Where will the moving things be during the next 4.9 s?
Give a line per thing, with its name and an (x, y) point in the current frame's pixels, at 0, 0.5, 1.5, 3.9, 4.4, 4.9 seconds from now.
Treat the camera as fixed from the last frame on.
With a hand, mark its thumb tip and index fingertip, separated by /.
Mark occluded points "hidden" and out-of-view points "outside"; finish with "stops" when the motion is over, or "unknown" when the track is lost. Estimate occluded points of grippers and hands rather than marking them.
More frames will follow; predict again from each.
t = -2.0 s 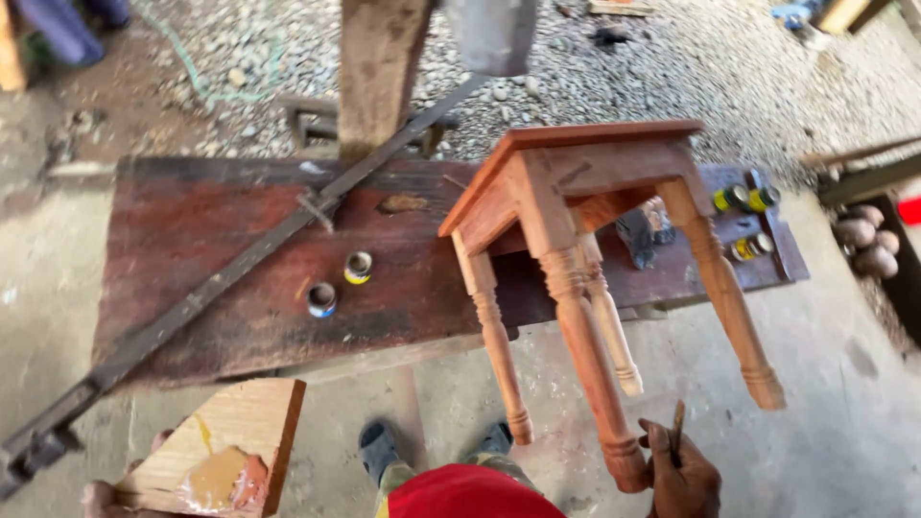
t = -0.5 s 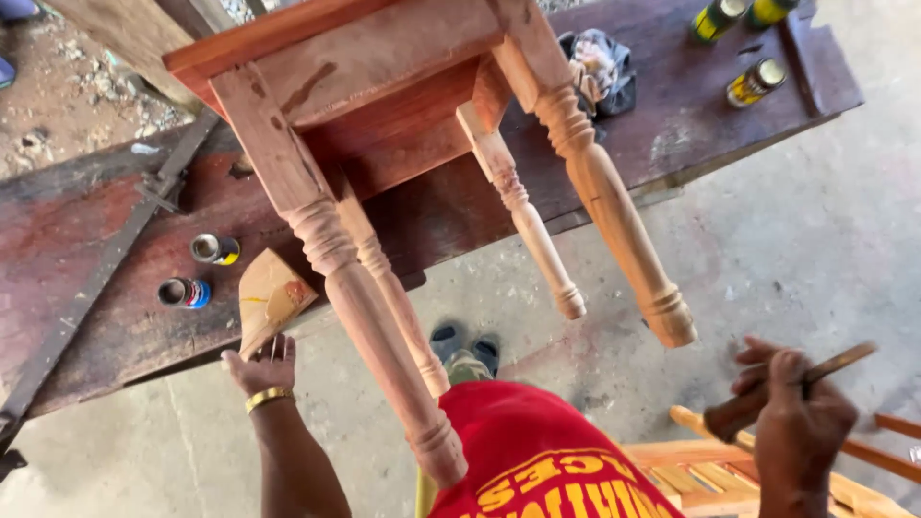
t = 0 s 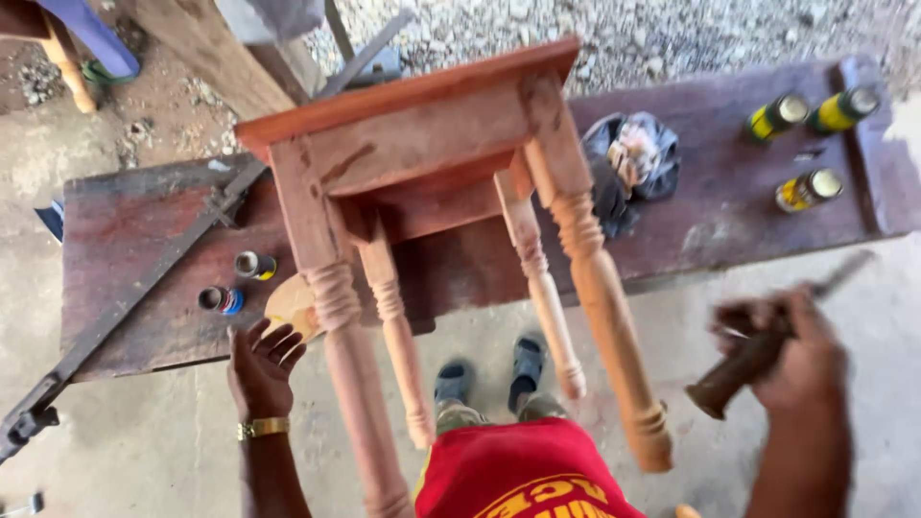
small reddish wooden table: (424, 165) (424, 165) (390, 63) (455, 160) stops
wooden-handled chisel: (777, 338) (655, 209) (701, 150) (739, 343) (797, 324) (820, 159)
left hand: (235, 325)/(271, 316) (268, 236)/(315, 270) (61, 233)/(199, 198) unknown
right hand: (812, 282)/(769, 319) (663, 138)/(649, 177) (751, 70)/(715, 96) (794, 321)/(760, 322) (840, 299)/(811, 291) (837, 133)/(830, 131)

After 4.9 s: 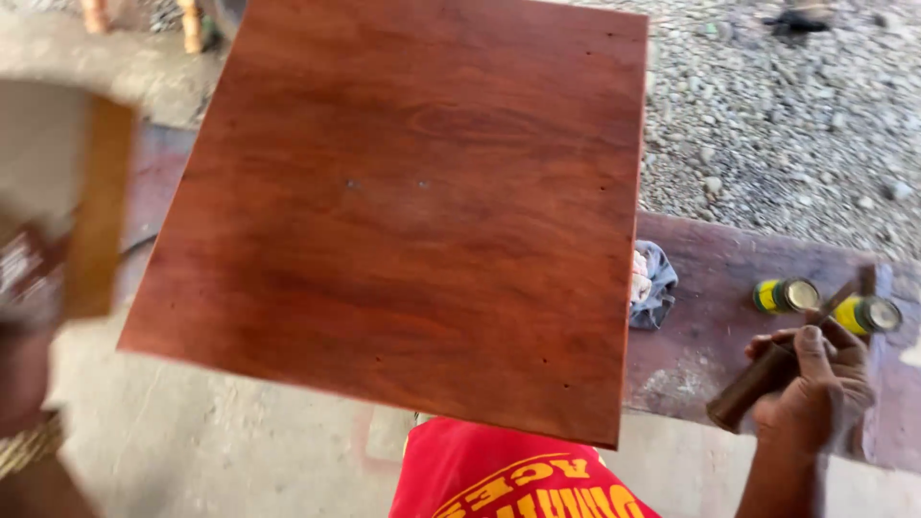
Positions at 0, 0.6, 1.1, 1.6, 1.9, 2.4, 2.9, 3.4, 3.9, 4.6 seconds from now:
wood scrap palette with filler: hidden (519, 34) (577, 159) (576, 190) (575, 191) (574, 190) (556, 183) (499, 107) (498, 111) (504, 114)
wooden-handled chisel: (789, 353) (876, 381) (826, 329) (851, 341) (843, 339) (834, 329) (789, 347) (732, 382) (725, 378) (740, 396)
right hand: (813, 335)/(808, 329) (889, 373)/(881, 368) (765, 300)/(760, 274) (763, 313)/(757, 277) (753, 316)/(744, 276) (750, 313)/(737, 272) (731, 332)/(716, 303) (683, 392)/(650, 360) (674, 390)/(634, 355) (689, 412)/(648, 379)

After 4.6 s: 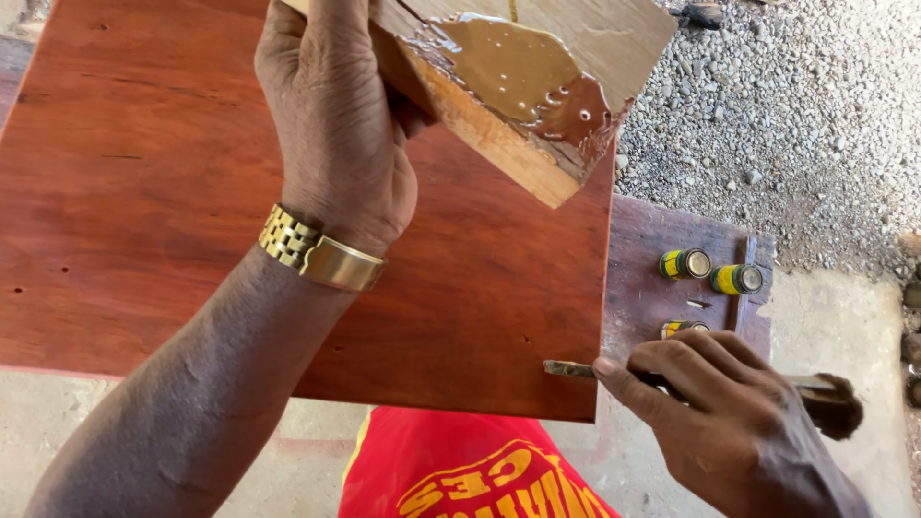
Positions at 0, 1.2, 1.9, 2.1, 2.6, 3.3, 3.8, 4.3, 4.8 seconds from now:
wood scrap palette with filler: (511, 58) (512, 65) (515, 75) (517, 75) (508, 96) (529, 106) (496, 151) (500, 155) (491, 147)
wooden-handled chisel: (698, 386) (739, 387) (742, 384) (744, 382) (745, 360) (694, 294) (708, 311) (709, 309) (698, 329)
left hand: outside/(359, 1) outside/(367, 11) outside/(373, 7) outside/(375, 4) (404, 1)/(404, 29) (430, 23)/(429, 43) (403, 82)/(401, 81) (410, 83)/(412, 82) (400, 77)/(404, 75)
right hand: (645, 399)/(613, 368) (649, 423)/(617, 375) (669, 403)/(629, 374) (681, 405)/(621, 371) (703, 338)/(682, 316) (651, 277)/(653, 249) (651, 293)/(637, 253) (650, 297)/(635, 246) (650, 317)/(636, 280)

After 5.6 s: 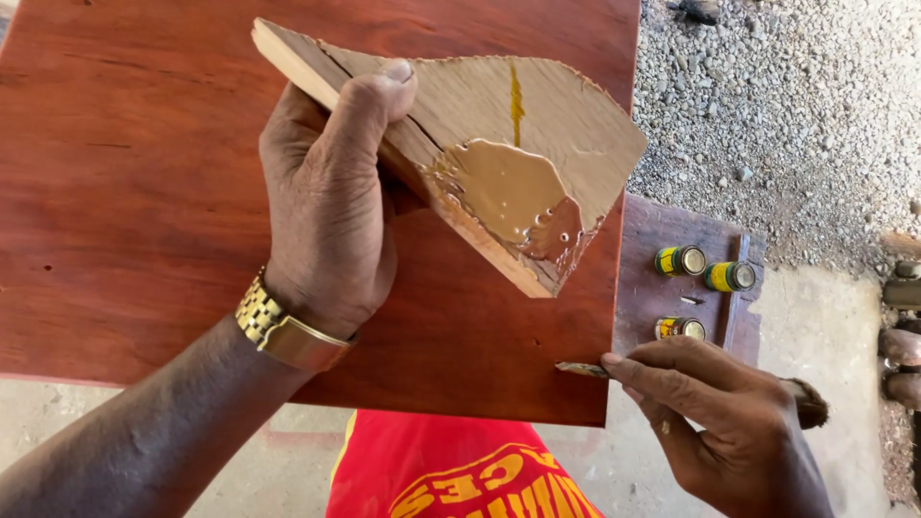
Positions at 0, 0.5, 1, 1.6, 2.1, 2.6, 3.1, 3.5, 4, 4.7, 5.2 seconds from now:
wood scrap palette with filler: (485, 148) (485, 155) (482, 156) (489, 162) (486, 161) (502, 159) (507, 157) (479, 133) (473, 134) (474, 137) (485, 143)
wooden-handled chisel: (691, 386) (725, 410) (744, 406) (753, 415) (753, 405) (762, 399) (653, 342) (735, 373) (762, 375) (769, 412) (746, 403)
left hand: (389, 84)/(385, 73) (389, 91)/(390, 79) (391, 89)/(387, 84) (393, 99)/(394, 86) (395, 96)/(394, 88) (397, 85)/(400, 88) (391, 66)/(400, 74) (352, 52)/(365, 64) (345, 46)/(355, 73) (345, 50)/(358, 72) (349, 53)/(362, 58)
right hand: (632, 384)/(616, 354) (661, 415)/(633, 382) (672, 412)/(632, 384) (668, 423)/(648, 391) (686, 405)/(642, 381) (694, 389)/(676, 362) (615, 312)/(620, 296) (668, 374)/(648, 349) (673, 399)/(635, 371) (691, 409)/(652, 386) (688, 396)/(665, 372)

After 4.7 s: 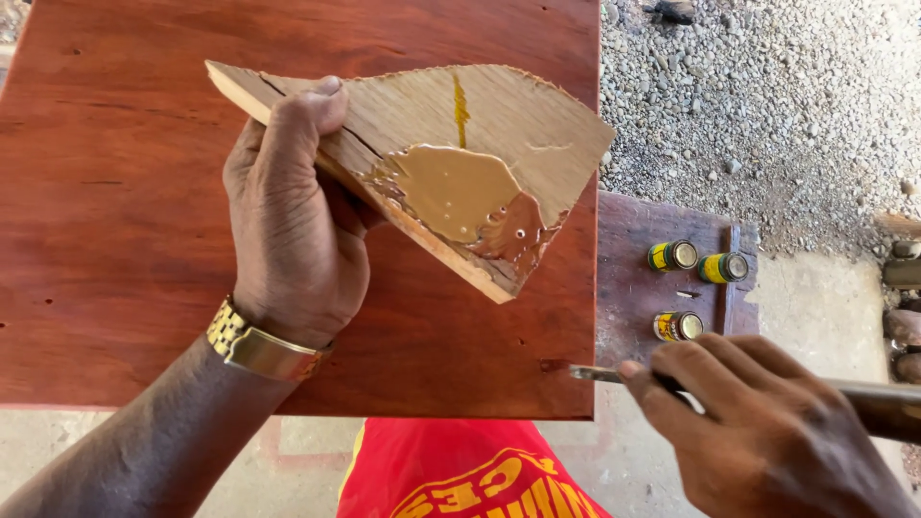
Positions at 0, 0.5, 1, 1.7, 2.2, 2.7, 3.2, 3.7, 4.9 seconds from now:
wood scrap palette with filler: (443, 158) (455, 163) (457, 169) (463, 190) (464, 193) (452, 185) (380, 75) (391, 84) (385, 88)
wooden-handled chisel: (755, 393) (728, 386) (626, 339) (683, 347) (688, 345) (667, 351) (670, 282) (685, 205) (673, 198)
left hand: (316, 93)/(331, 111) (321, 95)/(335, 97) (337, 99)/(352, 106) (359, 117)/(364, 111) (362, 119)/(367, 114) (349, 116)/(352, 108) (163, 29)/(204, 23) (195, 33)/(226, 28) (192, 35)/(221, 32)
right hand: (682, 397)/(644, 377) (674, 384)/(649, 362) (587, 311)/(586, 300) (630, 341)/(607, 284) (629, 335)/(605, 281) (619, 340)/(596, 300) (635, 273)/(615, 243) (636, 191)/(619, 170) (627, 191)/(604, 169)

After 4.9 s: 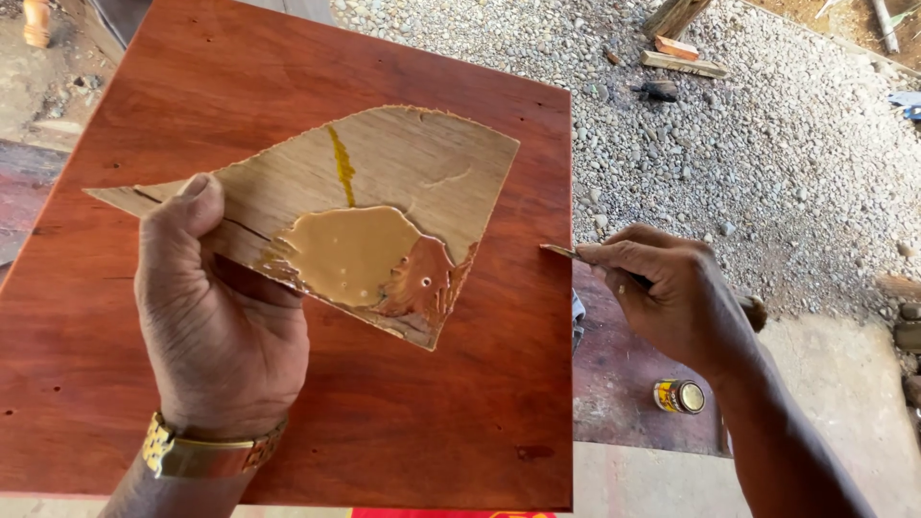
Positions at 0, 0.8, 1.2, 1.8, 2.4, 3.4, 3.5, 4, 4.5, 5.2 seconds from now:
wood scrap palette with filler: (363, 209) (367, 215) (374, 219) (378, 218) (419, 178) (405, 182) (405, 180) (419, 170) (430, 198) (338, 139)
wooden-handled chisel: (648, 281) (679, 292) (679, 285) (697, 255) (616, 306) (597, 308) (610, 301) (611, 301) (577, 290) (665, 248)
left hand: (191, 186)/(216, 179) (206, 189)/(231, 178) (210, 194)/(238, 185) (229, 194)/(254, 187) (308, 117)/(314, 127) (287, 112)/(304, 128) (290, 114)/(307, 127) (293, 107)/(310, 126) (318, 125)/(328, 133) (156, 64)/(175, 119)
right hand: (604, 273)/(579, 254) (628, 291)/(583, 265) (618, 280)/(581, 261) (648, 271)/(634, 253) (638, 269)/(612, 256) (556, 302)/(558, 293) (569, 292)/(570, 278) (573, 293)/(575, 288) (579, 262)/(576, 262) (601, 252)/(579, 236)

